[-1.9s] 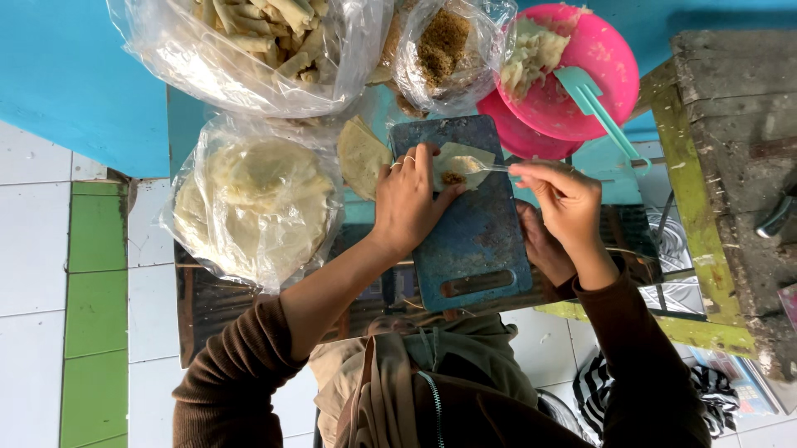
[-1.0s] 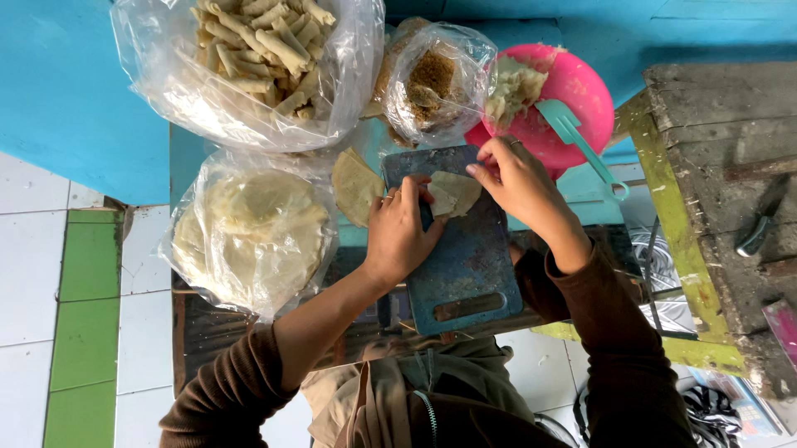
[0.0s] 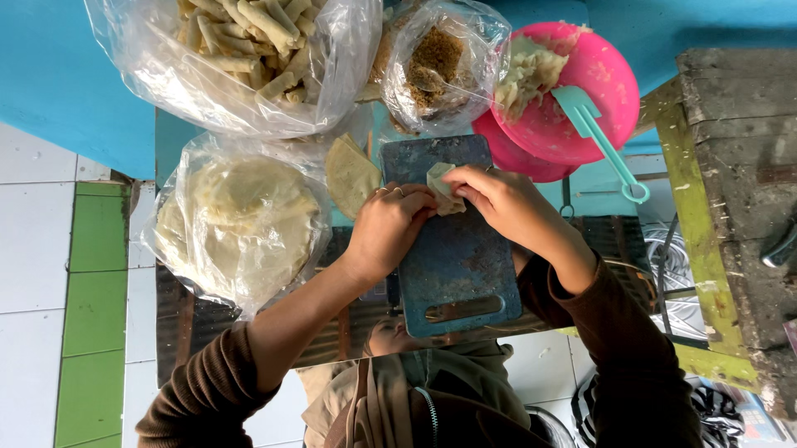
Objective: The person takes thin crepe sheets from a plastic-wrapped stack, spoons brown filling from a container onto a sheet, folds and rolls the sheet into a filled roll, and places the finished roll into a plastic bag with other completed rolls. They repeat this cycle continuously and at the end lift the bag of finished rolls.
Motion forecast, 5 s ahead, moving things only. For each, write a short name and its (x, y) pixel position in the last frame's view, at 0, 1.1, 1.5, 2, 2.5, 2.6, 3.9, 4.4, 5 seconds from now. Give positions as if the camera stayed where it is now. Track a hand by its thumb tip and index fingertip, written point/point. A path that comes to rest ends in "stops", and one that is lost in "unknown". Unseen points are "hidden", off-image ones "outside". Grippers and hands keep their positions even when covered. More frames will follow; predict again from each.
crepe piece with brown filling: (445, 189) (443, 181) (443, 189) (445, 195) (445, 194) (444, 202) (478, 3) hidden hidden
small stack of crepe wedges: (350, 174) (350, 174) (350, 174) (350, 174) (350, 174) (350, 174) (381, 151) (398, 153) (418, 164)
left hand: (431, 212)/(431, 205) (439, 195)/(430, 188) (439, 196)/(425, 190) (442, 200)/(428, 197) (443, 196)/(432, 193) (443, 198)/(432, 196) (372, 158)/(367, 138) (369, 125)/(427, 141) (401, 166)/(438, 160)
right hand: (457, 194)/(449, 176) (454, 198)/(457, 187) (452, 199)/(462, 187) (454, 197)/(459, 190) (457, 199)/(460, 189) (457, 200)/(459, 190) (481, 39)/(504, 29) (423, 171)/(427, 157) (434, 176)/(436, 165)

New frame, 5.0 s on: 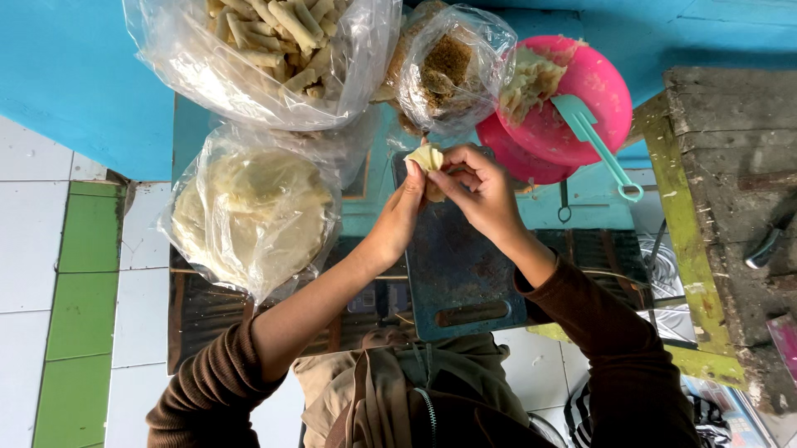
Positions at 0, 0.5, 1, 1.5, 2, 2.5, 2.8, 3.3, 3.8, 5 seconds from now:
small stack of crepe wedges: (426, 162) (407, 164) (375, 149) (377, 149) (429, 173) (415, 179) (396, 169) (396, 168) (431, 181) (400, 176)
thin crepe wedge: hidden (468, 148) (458, 164) (455, 176) (464, 179) (464, 179) (464, 179) hidden hidden hidden
thin crepe wedge: hidden hidden hidden hidden hidden (472, 161) (480, 132) (452, 186) (468, 197) hidden
left hand: (406, 167)/(439, 164) (384, 156)/(404, 158) (352, 151)/(371, 143) (350, 151)/(368, 144) (387, 178)/(443, 180) (391, 174)/(414, 172) (372, 169)/(391, 158) (375, 167)/(393, 158) (386, 175)/(442, 172) (366, 169)/(391, 158)
right hand: (437, 178)/(439, 167) (504, 124)/(493, 122) (445, 187)/(447, 180) (430, 193)/(433, 174) (432, 203)/(444, 184) (506, 141)/(498, 134) (491, 151)/(488, 137) (466, 208)/(440, 198) (457, 184)/(460, 170) (473, 184)/(461, 164)

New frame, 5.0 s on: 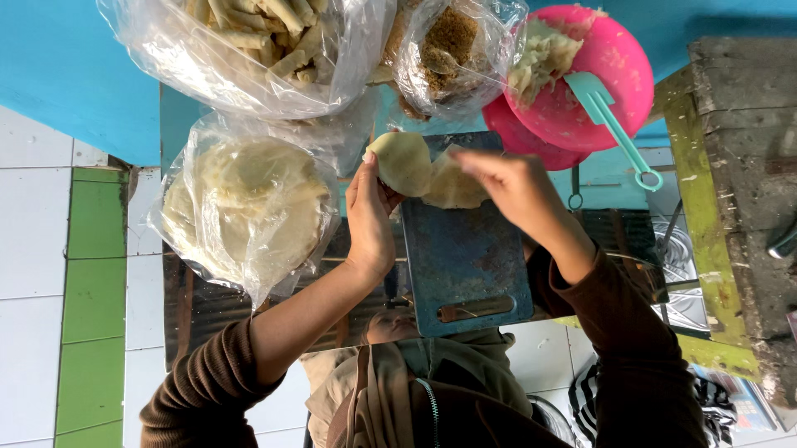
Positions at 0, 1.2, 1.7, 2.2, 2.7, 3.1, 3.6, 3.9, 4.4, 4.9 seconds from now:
small stack of crepe wedges: (401, 163) (445, 171) (432, 181) (427, 177) (402, 159) (396, 152) (423, 175) (445, 189) (461, 214) (464, 217)
thin crepe wedge: (455, 183) (462, 206) (462, 206) (462, 206) hidden hidden hidden hidden hidden hidden
thin crepe wedge: hidden hidden (478, 172) (477, 144) (445, 200) (446, 200) (459, 221) (459, 221) hidden hidden
left hand: (366, 155)/(393, 143) (408, 180)/(449, 162) (419, 179)/(435, 167) (404, 170)/(424, 168) (380, 157)/(396, 146) (373, 155)/(390, 141) (413, 169)/(426, 162) (448, 190)/(450, 184) (456, 222)/(441, 214) (453, 228)/(437, 209)
right hand: (479, 169)/(467, 148) (440, 202)/(457, 182) (494, 151)/(481, 152) (496, 142)/(508, 111) (468, 216)/(437, 183) (475, 223)/(442, 186) (467, 208)/(466, 156) (468, 194)/(463, 163) (483, 226)/(472, 197) (480, 214)/(478, 193)

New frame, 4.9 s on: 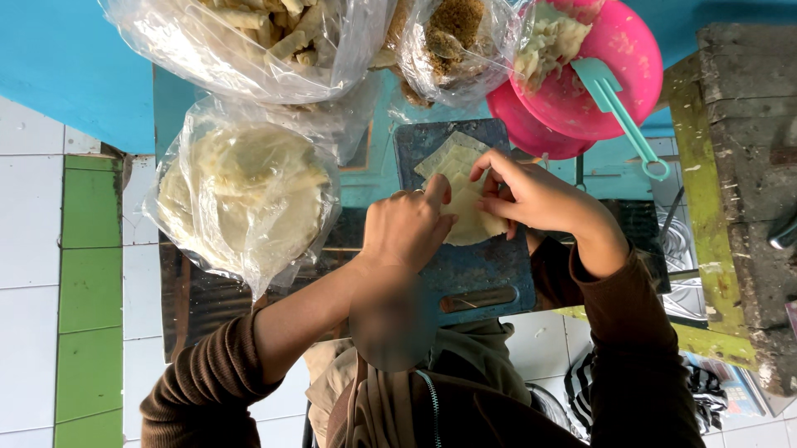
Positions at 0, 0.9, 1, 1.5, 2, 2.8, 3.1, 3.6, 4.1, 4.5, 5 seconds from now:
mint green plastic spatula: (618, 111) (618, 111) (618, 111) (618, 111) (604, 116) (590, 121) (600, 108) (598, 117) (577, 93) (602, 77) (547, 168)
left hand: (454, 218)/(438, 199) (442, 210)/(430, 193) (439, 212)/(435, 192) (440, 209)/(451, 200) (437, 212)/(453, 204) (432, 220)/(447, 208) (434, 220)/(447, 208) (435, 223)/(447, 210) (433, 223)/(447, 211) (433, 223)/(446, 210) (435, 213)/(438, 205)
right hand: (482, 204)/(479, 183) (469, 203)/(477, 172) (467, 204)/(475, 170) (473, 192)/(479, 162) (558, 48)/(559, 34) (577, 116)/(600, 111) (586, 120)/(610, 104) (609, 116)/(607, 117) (583, 90)/(586, 98) (609, 81)/(614, 81) (562, 174)/(548, 158)

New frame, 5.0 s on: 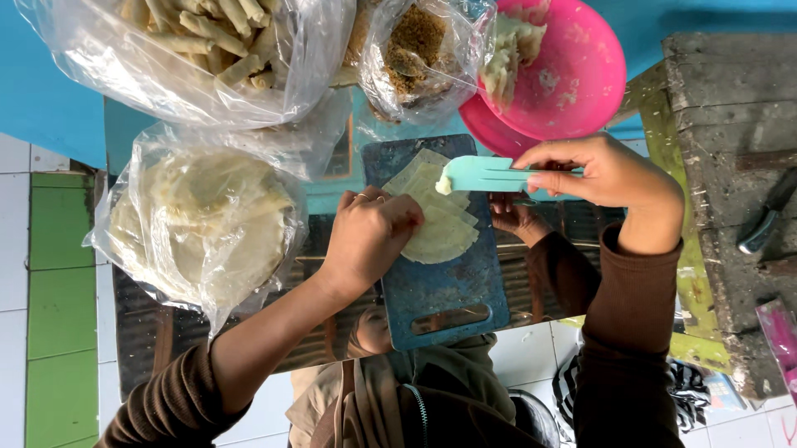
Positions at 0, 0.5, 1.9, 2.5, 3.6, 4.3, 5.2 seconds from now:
mint green plastic spatula: (521, 179) (499, 202) (493, 178) (497, 162) (502, 159) (484, 177) (490, 157)
left hand: (411, 227)/(414, 219) (420, 228)/(403, 216) (419, 229)/(404, 202) stops
right hand: (536, 184)/(521, 169) (519, 212)/(487, 200) (506, 180)/(490, 165) (509, 162)/(499, 148) (518, 159)/(507, 143) (501, 173)/(483, 163) (498, 157)/(493, 144)

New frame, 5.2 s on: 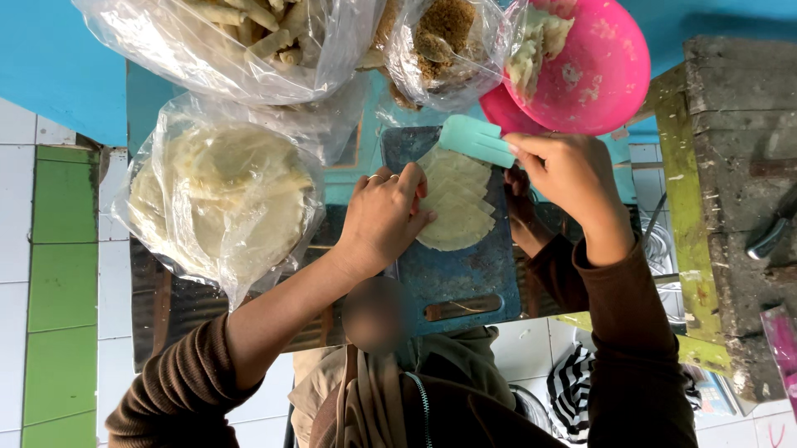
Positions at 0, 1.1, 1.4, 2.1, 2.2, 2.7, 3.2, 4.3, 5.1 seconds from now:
small clear plastic spoon: (445, 52) (445, 52) (445, 52) (445, 52) (445, 52) (445, 52) (465, 42) (489, 212) (510, 136)
mint green plastic spatula: (506, 151) (515, 147) (511, 168) (552, 168) (586, 115) (610, 124) stops
left hand: (430, 217)/(415, 190) (427, 219)/(413, 192) (426, 216)/(413, 196) (426, 216)/(415, 204) (426, 215)/(414, 204) (431, 223)/(412, 204) (438, 224)/(425, 215) (448, 232)/(432, 201) (450, 238)/(434, 199)
right hand: (512, 151)/(509, 138) (524, 148)/(518, 136) (520, 165)/(513, 154) (570, 166)/(559, 151) (599, 125)/(592, 111) (519, 94)/(527, 70) (497, 69)/(500, 56) (532, 231)/(525, 223) (554, 161)/(556, 155)

